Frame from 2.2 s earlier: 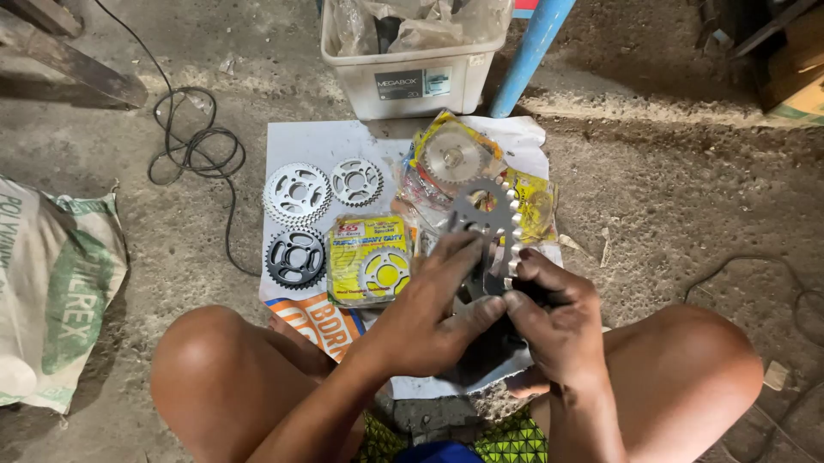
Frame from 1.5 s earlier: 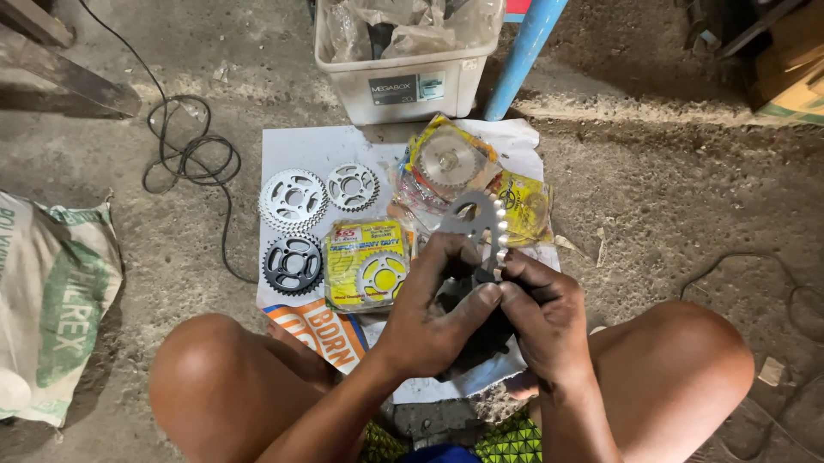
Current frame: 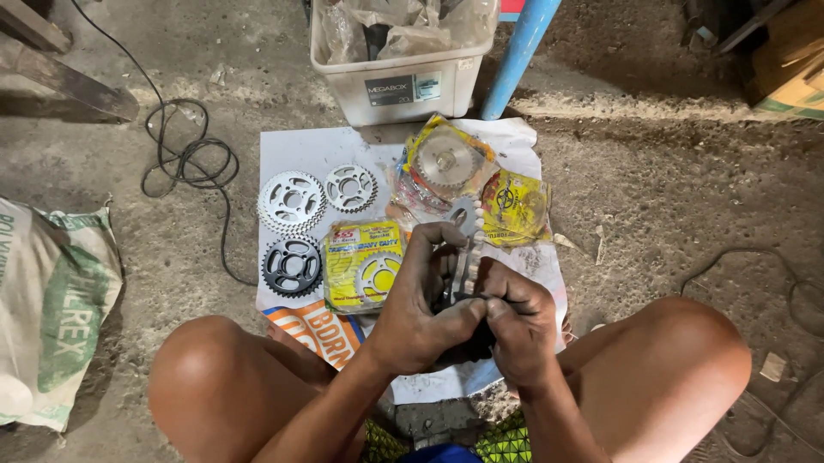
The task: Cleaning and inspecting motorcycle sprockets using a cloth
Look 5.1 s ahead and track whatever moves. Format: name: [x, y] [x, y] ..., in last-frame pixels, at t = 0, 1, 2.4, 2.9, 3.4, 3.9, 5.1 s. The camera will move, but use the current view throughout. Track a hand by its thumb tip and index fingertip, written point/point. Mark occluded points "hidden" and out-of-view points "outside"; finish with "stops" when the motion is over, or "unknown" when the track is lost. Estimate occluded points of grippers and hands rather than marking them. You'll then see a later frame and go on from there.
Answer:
gray metal sprocket: [461, 257] [466, 254] [473, 260] [476, 262] [476, 269] [481, 267] [462, 258]
black cloth: [471, 334] [520, 301] [475, 348] [477, 352] [480, 355] [501, 338] [511, 303]
left hand: [475, 312]/[464, 243] [497, 326]/[483, 264] [475, 308]/[461, 254] [486, 322]/[463, 251] [485, 330]/[463, 266] [479, 311]/[479, 262] [482, 300]/[483, 263]
right hand: [488, 306]/[492, 316] [528, 293]/[543, 285] [501, 312]/[488, 315] [507, 319]/[509, 333] [511, 323]/[517, 340] [541, 313]/[534, 328] [506, 295]/[507, 284]

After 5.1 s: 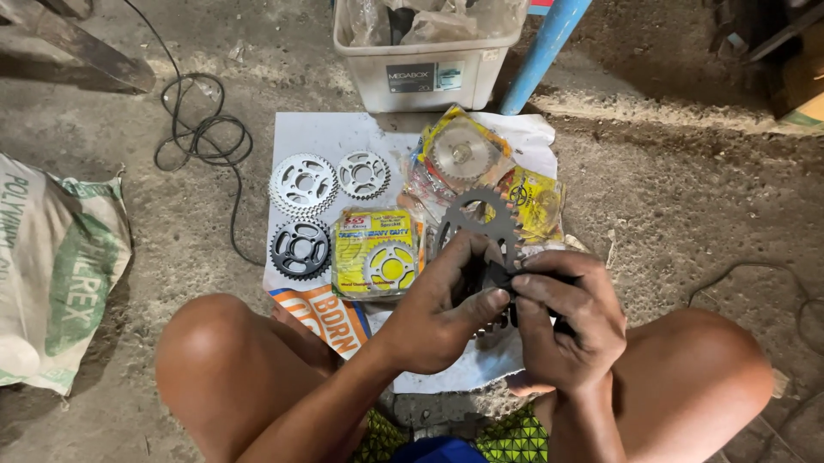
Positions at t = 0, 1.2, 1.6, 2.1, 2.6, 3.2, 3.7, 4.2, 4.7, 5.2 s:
gray metal sprocket: [482, 255] [492, 261] [497, 261] [502, 268] [494, 263] [483, 252] [482, 255] [481, 254] [485, 261] [496, 262]
black cloth: [528, 302] [508, 332] [502, 339] [528, 321] [546, 304] [501, 322] [521, 323] [493, 356] [503, 338] [485, 363]
left hand: [502, 298]/[502, 261] [494, 297]/[481, 239] [497, 322]/[483, 249] [506, 325]/[498, 257] [512, 326]/[498, 267] [494, 280]/[488, 257] [497, 290]/[500, 259] [498, 303]/[496, 253] [496, 297]/[492, 261] [512, 325]/[490, 271]
right hand: [523, 294]/[526, 283] [515, 302]/[519, 316] [516, 313]/[524, 328] [563, 300]/[545, 310] [560, 294]/[567, 286] [510, 305]/[515, 293] [524, 301]/[527, 287] [534, 294]/[508, 285] [517, 313]/[506, 306] [525, 321]/[523, 330]

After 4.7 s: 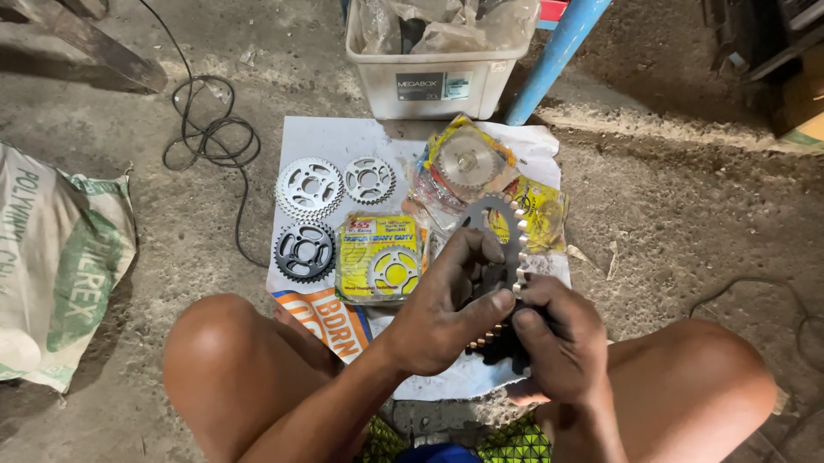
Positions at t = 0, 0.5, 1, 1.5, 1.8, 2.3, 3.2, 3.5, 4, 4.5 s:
gray metal sprocket: [494, 265] [505, 266] [495, 260] [492, 259] [493, 259] [507, 271] [491, 260] [481, 253] [496, 259] [509, 269]
black cloth: [509, 342] [490, 367] [547, 325] [527, 344] [518, 338] [508, 356] [525, 329] [518, 334] [497, 359] [524, 361]
left hand: [504, 300]/[501, 265] [520, 329]/[498, 274] [515, 323]/[507, 262] [519, 328]/[516, 284] [506, 302]/[500, 283] [509, 317]/[503, 273] [522, 321]/[500, 281] [518, 312]/[490, 273] [511, 313]/[495, 278] [523, 333]/[505, 289]
right hand: [524, 317]/[512, 311] [531, 327]/[528, 335] [562, 304]/[577, 296] [542, 304]/[555, 275] [523, 306]/[533, 292] [520, 325]/[525, 337] [540, 299]/[552, 292] [528, 304]/[535, 292] [522, 316]/[513, 316] [551, 321]/[544, 336]

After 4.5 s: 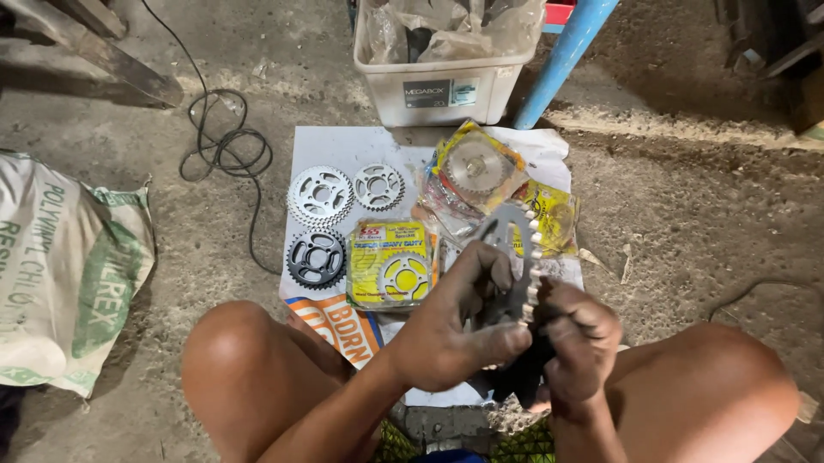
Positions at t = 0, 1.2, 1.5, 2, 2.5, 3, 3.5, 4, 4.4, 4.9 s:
gray metal sprocket: [507, 273] [491, 261] [496, 263] [503, 263] [510, 260] [490, 250] [523, 263] [545, 249] [523, 224] [519, 229]
black cloth: [525, 365] [520, 347] [511, 348] [522, 342] [512, 341] [519, 331] [547, 360] [591, 344] [581, 338] [569, 314]
left hand: [522, 337]/[505, 293] [511, 307]/[502, 228] [498, 316]/[499, 225] [509, 319]/[520, 262] [510, 297]/[524, 262] [504, 290]/[520, 253] [530, 327]/[540, 298] [564, 331]/[561, 300] [561, 321]/[541, 275] [519, 315]/[537, 266]
right hand: [553, 325]/[545, 340] [533, 312]/[538, 306] [530, 324]/[530, 296] [529, 310]/[535, 298] [524, 307]/[529, 296] [523, 294]/[514, 291] [567, 315]/[581, 328] [586, 311]/[606, 328] [607, 288]/[589, 288] [562, 278]/[568, 292]

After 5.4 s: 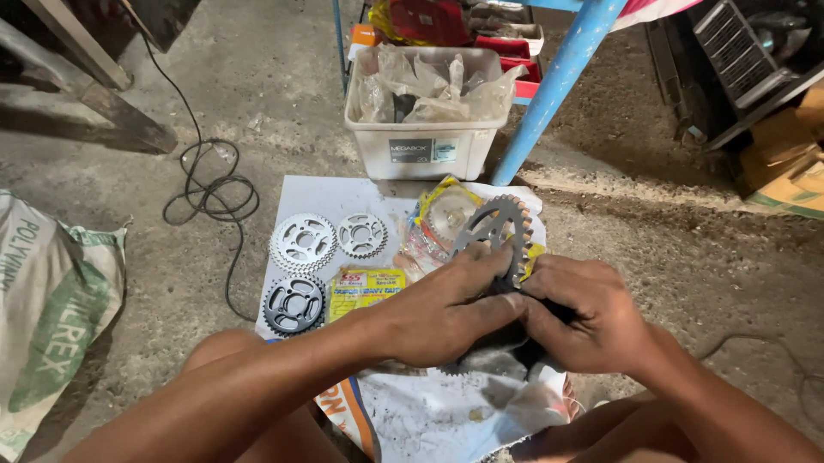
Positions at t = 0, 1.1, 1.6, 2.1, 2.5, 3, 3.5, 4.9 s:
gray metal sprocket: [489, 261] [507, 269] [508, 271] [493, 265] [485, 259] [481, 261] [512, 272] [487, 272]
black cloth: [518, 341] [526, 345] [521, 357] [544, 333] [530, 316] [504, 334] [501, 364] [524, 327]
left hand: [513, 306]/[526, 280] [517, 313]/[538, 277] [528, 323]/[550, 277] [505, 313]/[532, 276] [510, 304]/[525, 302] [514, 279]/[493, 309] [520, 295]/[531, 283] [520, 325]/[505, 301]
right hand: [527, 307]/[516, 306] [529, 308]/[537, 319] [538, 311]/[546, 327] [563, 287]/[556, 296] [536, 290]/[535, 283] [527, 289]/[528, 287] [535, 313]/[536, 323] [531, 303]/[531, 311]

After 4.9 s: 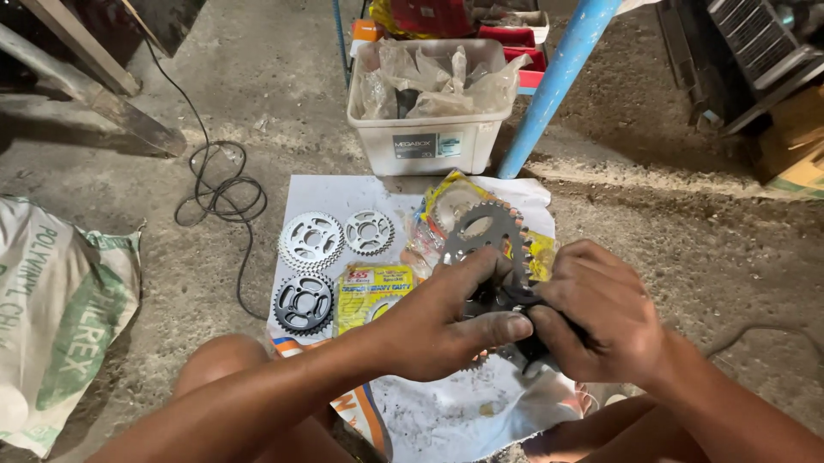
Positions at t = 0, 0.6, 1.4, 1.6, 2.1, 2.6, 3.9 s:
gray metal sprocket: [487, 273] [501, 282] [488, 251] [489, 249] [522, 266] [517, 261] [506, 263]
black cloth: [528, 328] [506, 347] [504, 357] [505, 354] [509, 369] [517, 357] [524, 358]
left hand: [521, 327]/[507, 302] [509, 293]/[510, 298] [507, 275]/[513, 247] [500, 274]/[481, 222] [510, 324]/[511, 240] [516, 319]/[509, 210] [516, 315]/[513, 219]
right hand: [534, 304]/[534, 312] [527, 302]/[531, 308] [530, 285]/[501, 264] [523, 280]/[504, 247] [531, 325]/[482, 260] [534, 325]/[489, 263] [536, 314]/[517, 303]

